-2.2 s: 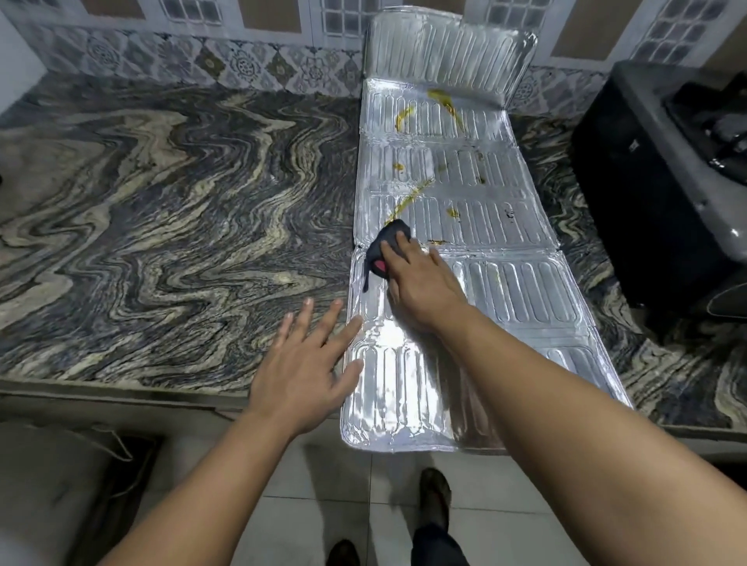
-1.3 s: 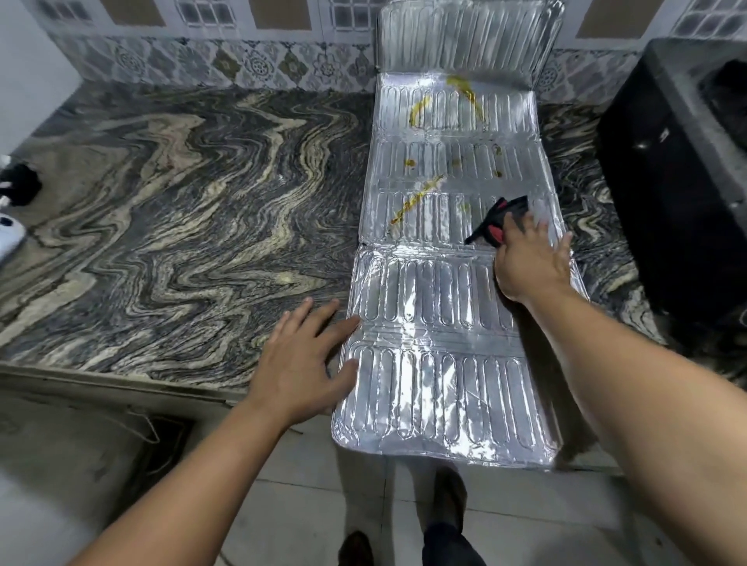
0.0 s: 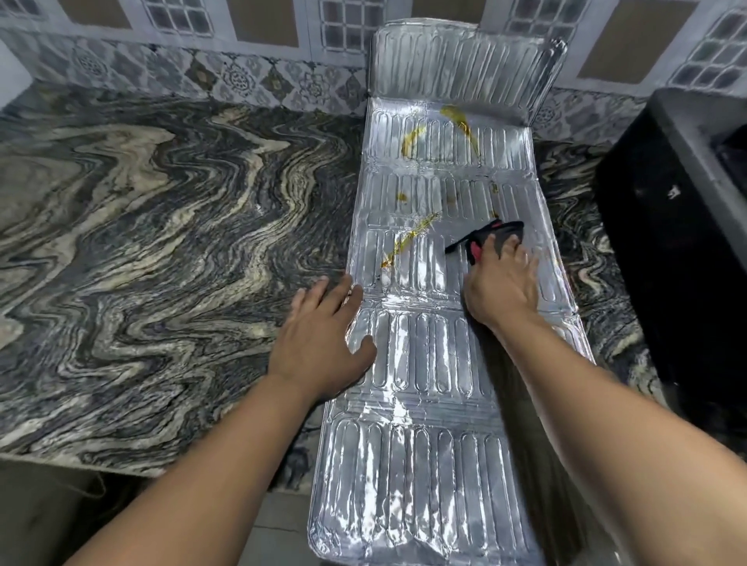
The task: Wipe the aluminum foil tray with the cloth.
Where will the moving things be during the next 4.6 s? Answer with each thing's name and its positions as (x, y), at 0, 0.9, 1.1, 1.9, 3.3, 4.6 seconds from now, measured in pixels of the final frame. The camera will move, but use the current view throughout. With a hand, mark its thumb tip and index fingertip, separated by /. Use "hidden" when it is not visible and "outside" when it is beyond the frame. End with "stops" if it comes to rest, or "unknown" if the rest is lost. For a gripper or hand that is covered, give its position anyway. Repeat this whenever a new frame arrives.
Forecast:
dark grey and red cloth: (491, 239) (379, 210) (404, 196) (495, 194) (504, 189) (381, 140)
left hand: (373, 334)/(358, 279) (372, 330)/(357, 275) (371, 329)/(355, 276) (374, 328)/(356, 274) (387, 251)/(367, 210) (387, 246)/(364, 205)
right hand: (477, 265)/(497, 234) (382, 233)/(382, 200) (410, 216)/(412, 185) (496, 214)/(506, 188) (497, 210)/(515, 189) (387, 157)/(386, 136)

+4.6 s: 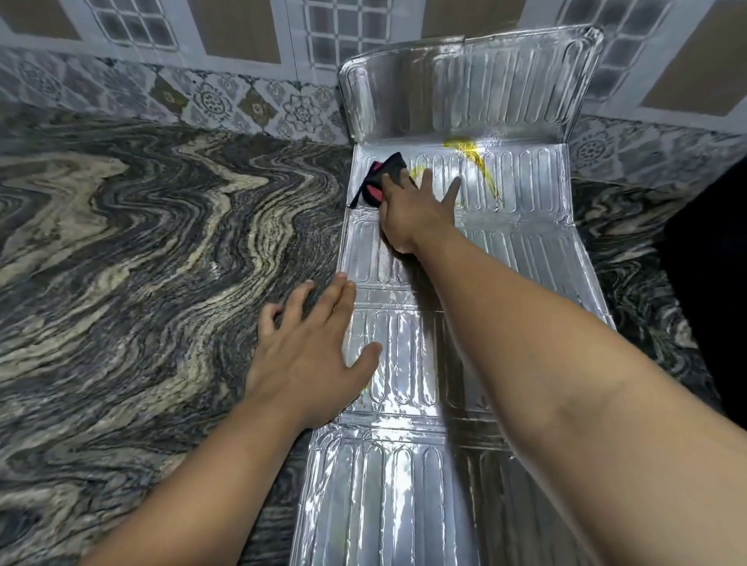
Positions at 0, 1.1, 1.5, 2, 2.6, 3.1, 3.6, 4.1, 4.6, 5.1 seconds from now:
dark grey and red cloth: (381, 179) (494, 189) (497, 204) (502, 227) (509, 254) (511, 253) (550, 224) (516, 202) (438, 190) (370, 191)
ribbed aluminum foil tray: (465, 356) (465, 356) (465, 356) (462, 409) (457, 446) (455, 441) (449, 433) (454, 426) (467, 427) (468, 404)
left hand: (377, 336)/(350, 272) (379, 350)/(355, 280) (375, 376)/(356, 297) (371, 411)/(353, 324) (383, 440)/(367, 376) (390, 344)/(364, 268) stops
right hand: (388, 201)/(388, 173) (494, 222)/(504, 186) (499, 231)/(507, 200) (503, 254)/(511, 223) (511, 282)/(519, 248) (518, 279)/(523, 248) (542, 253)/(563, 224) (497, 230)/(525, 203) (425, 209)/(443, 186) (362, 215)/(373, 184)

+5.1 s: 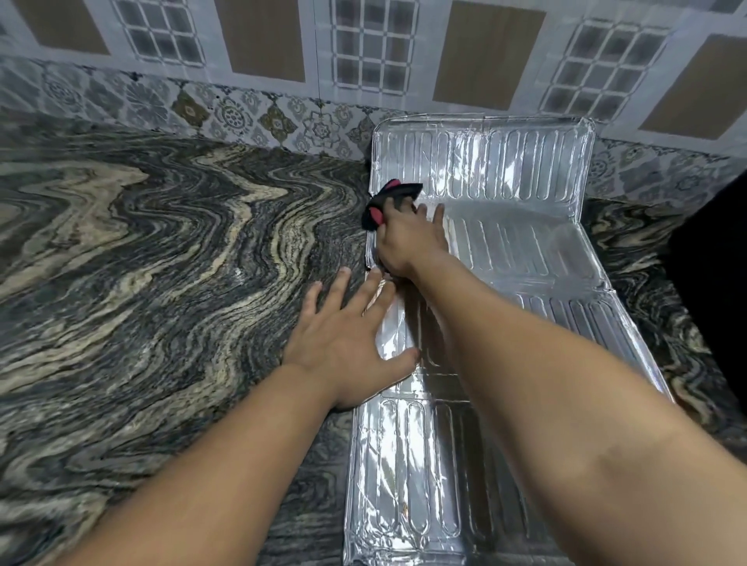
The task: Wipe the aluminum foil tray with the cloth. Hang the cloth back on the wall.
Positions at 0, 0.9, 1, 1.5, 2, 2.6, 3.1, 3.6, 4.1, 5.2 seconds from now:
dark grey and red cloth: (389, 202) (432, 206) (460, 221) (651, 335) hidden hidden hidden hidden outside outside
left hand: (417, 343)/(392, 272) (424, 351)/(389, 275) (428, 351)/(389, 284) (677, 255)/(593, 316) unknown
right hand: (382, 225)/(391, 196) (443, 216)/(441, 180) (470, 226)/(469, 190) (676, 322)/(710, 210) unknown

